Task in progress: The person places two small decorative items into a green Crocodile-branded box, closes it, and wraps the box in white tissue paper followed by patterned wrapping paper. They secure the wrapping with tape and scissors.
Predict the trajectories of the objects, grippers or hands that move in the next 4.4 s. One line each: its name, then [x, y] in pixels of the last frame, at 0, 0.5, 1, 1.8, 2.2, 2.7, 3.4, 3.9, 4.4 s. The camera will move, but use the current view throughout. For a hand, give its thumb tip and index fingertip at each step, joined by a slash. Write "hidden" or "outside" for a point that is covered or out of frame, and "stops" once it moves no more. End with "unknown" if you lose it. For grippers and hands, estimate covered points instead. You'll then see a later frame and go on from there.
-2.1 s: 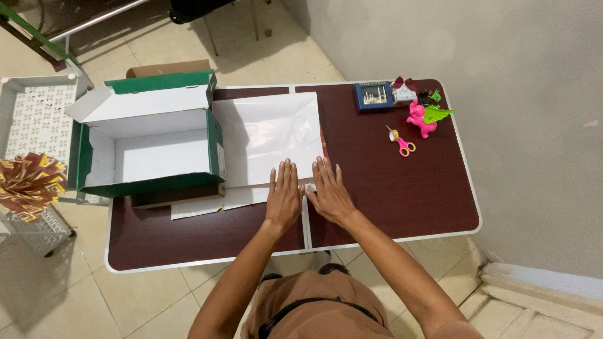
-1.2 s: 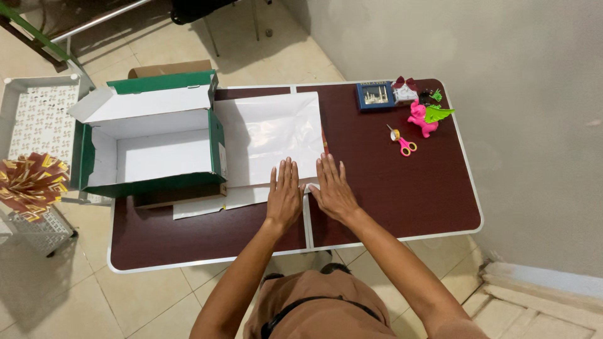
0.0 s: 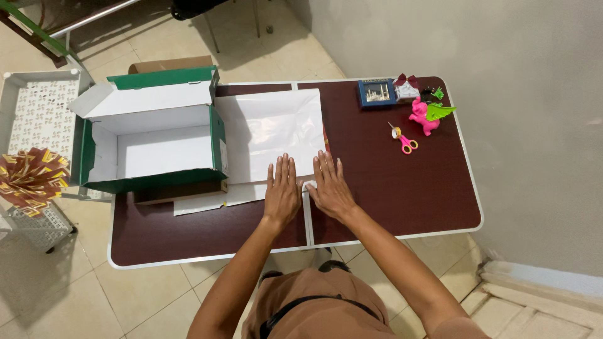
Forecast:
green Crocodile shoe box: [153, 143] [153, 143] [153, 143] [153, 143] [167, 139] [197, 129] [268, 132] [282, 137] [283, 133]
left hand: [301, 181]/[291, 159] [278, 176]/[263, 154] [219, 172]/[200, 150] [137, 170]/[117, 153] [129, 177]/[122, 154] [149, 159]/[144, 134] [219, 157]/[216, 133] [235, 175]/[231, 151] [237, 172]/[234, 147]
right hand: [307, 185]/[316, 157] [286, 187]/[291, 155] [240, 184]/[244, 148] [222, 195]/[225, 140] [230, 193]/[237, 139] [253, 184]/[264, 132] [312, 185]/[325, 133] [327, 187]/[335, 138] [327, 184]/[334, 140]

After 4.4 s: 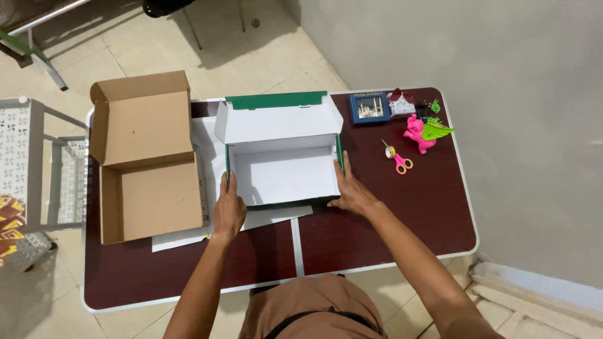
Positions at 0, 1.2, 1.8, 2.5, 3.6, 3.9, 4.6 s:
blue Malaysia souvenir frame: [369, 107] [369, 107] [369, 107] [365, 102] [376, 101] [368, 102] [297, 139]
left hand: [235, 199]/[229, 172] [305, 164]/[296, 139] [357, 118]/[346, 108] [348, 119]/[340, 116] [352, 118]/[348, 107] [340, 119]/[337, 107] [274, 162]/[271, 148]
right hand: [330, 207]/[337, 159] [351, 151]/[366, 131] [370, 126]/[378, 113] [372, 123]/[379, 111] [384, 122]/[391, 113] [376, 125]/[385, 114] [314, 156]/[322, 143]

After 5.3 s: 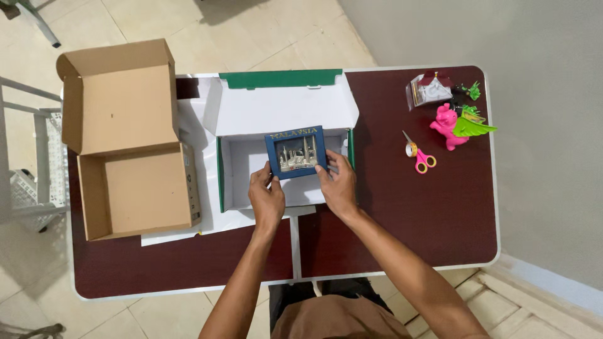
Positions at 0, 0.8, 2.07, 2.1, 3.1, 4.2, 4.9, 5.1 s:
blue Malaysia souvenir frame: [296, 153] [273, 161] [272, 165] [272, 164] [261, 161] [272, 161] stops
small white gift box with red bow: [431, 89] [431, 89] [431, 89] [431, 89] [431, 89] [428, 78] [423, 77] [426, 71]
left hand: [275, 177]/[270, 161] [248, 184]/[247, 170] [263, 187]/[255, 177] [264, 187]/[256, 177] [281, 170]/[253, 143] [422, 94]/[410, 79] [420, 99]/[407, 78] [419, 98]/[405, 78]
right hand: [316, 167]/[325, 151] [290, 176]/[304, 158] [288, 177]/[296, 165] [289, 177]/[296, 165] [297, 171]/[307, 154] [439, 88]/[452, 74] [435, 87]/[443, 75] [435, 84]/[447, 69]

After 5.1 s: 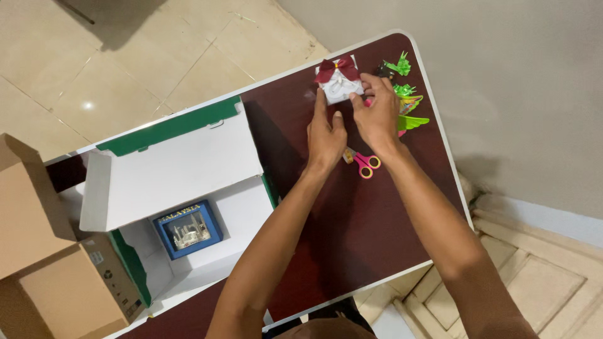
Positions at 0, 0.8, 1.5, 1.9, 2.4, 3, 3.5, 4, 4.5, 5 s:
green Crocodile shoe box: [188, 213] [188, 213] [188, 213] [188, 213] [188, 213] [188, 213] [221, 197] [208, 201] [200, 200] [187, 214]
small white gift box with red bow: [339, 80] [260, 177] [253, 214] [254, 210] [258, 206] [259, 192] stops
left hand: [337, 118]/[318, 94] [249, 232]/[228, 196] [240, 250]/[225, 227] [241, 238]/[233, 222] [243, 234]/[234, 219] [106, 219]/[76, 200] [119, 192]/[97, 164] [102, 202]/[71, 172] [88, 179]/[10, 160] [56, 198]/[14, 160]
right hand: [352, 96]/[361, 75] [268, 201]/[276, 177] [254, 237]/[260, 213] [258, 233]/[262, 216] [261, 231]/[265, 212] [254, 174]/[264, 143] [276, 145]/[270, 121] [280, 141]/[270, 109] [278, 149]/[272, 103] [267, 155]/[260, 116]

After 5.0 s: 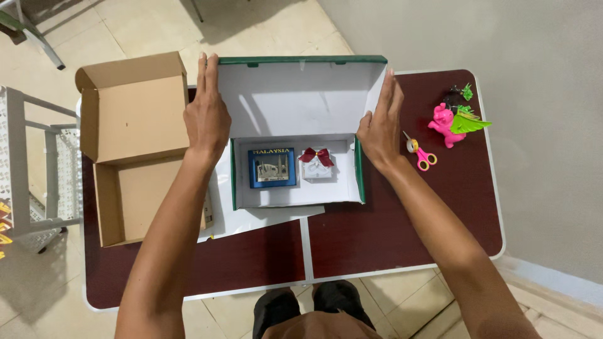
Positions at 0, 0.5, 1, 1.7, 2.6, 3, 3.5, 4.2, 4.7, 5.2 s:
green Crocodile shoe box: [298, 141] [302, 166] [309, 194] [306, 197] [302, 191] [303, 192] [302, 190] [301, 189] [301, 183] [301, 184]
left hand: [209, 101]/[209, 58] [231, 134]/[216, 107] [240, 185]/[217, 171] [245, 231]/[231, 217] [248, 228]/[236, 215] [249, 228]/[237, 215] [248, 227]/[237, 211] [253, 220]/[239, 190] [257, 214]/[239, 187] [267, 215]/[237, 187]
right hand: [371, 113]/[394, 71] [365, 128]/[384, 100] [369, 181]/[396, 160] [363, 221]/[383, 204] [353, 221]/[372, 204] [352, 221]/[370, 203] [352, 220]/[367, 200] [315, 228]/[331, 190] [305, 220]/[319, 185] [308, 221]/[319, 186]

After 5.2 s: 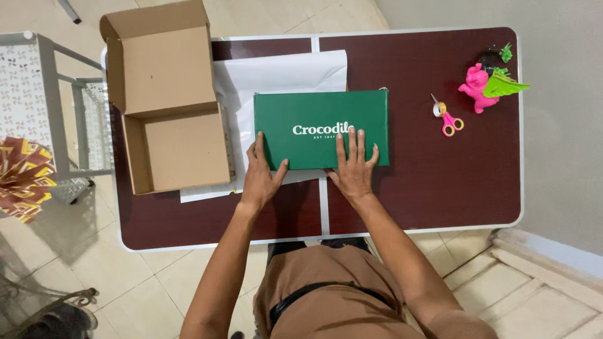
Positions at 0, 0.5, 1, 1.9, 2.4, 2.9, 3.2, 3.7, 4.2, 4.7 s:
green Crocodile shoe box: [321, 130] [324, 130] [326, 133] [318, 155] [359, 152] [414, 138] [418, 129] [421, 120] [426, 124] [426, 124]
left hand: [286, 161]/[257, 131] [289, 161]/[257, 127] [283, 157]/[253, 143] [267, 176]/[262, 171] [298, 155]/[288, 145] [369, 101]/[353, 98] [374, 86]/[349, 79] [386, 86]/[351, 64] [290, 125]/[278, 119] [253, 147]/[232, 140]
right hand: [325, 174]/[339, 136] [322, 171]/[340, 134] [374, 150]/[405, 131] [373, 166]/[376, 161] [408, 178]/[400, 171] [423, 199]/[423, 190] [416, 192]/[415, 187] [403, 188]/[400, 186] [343, 162]/[356, 151] [346, 138]/[356, 132]

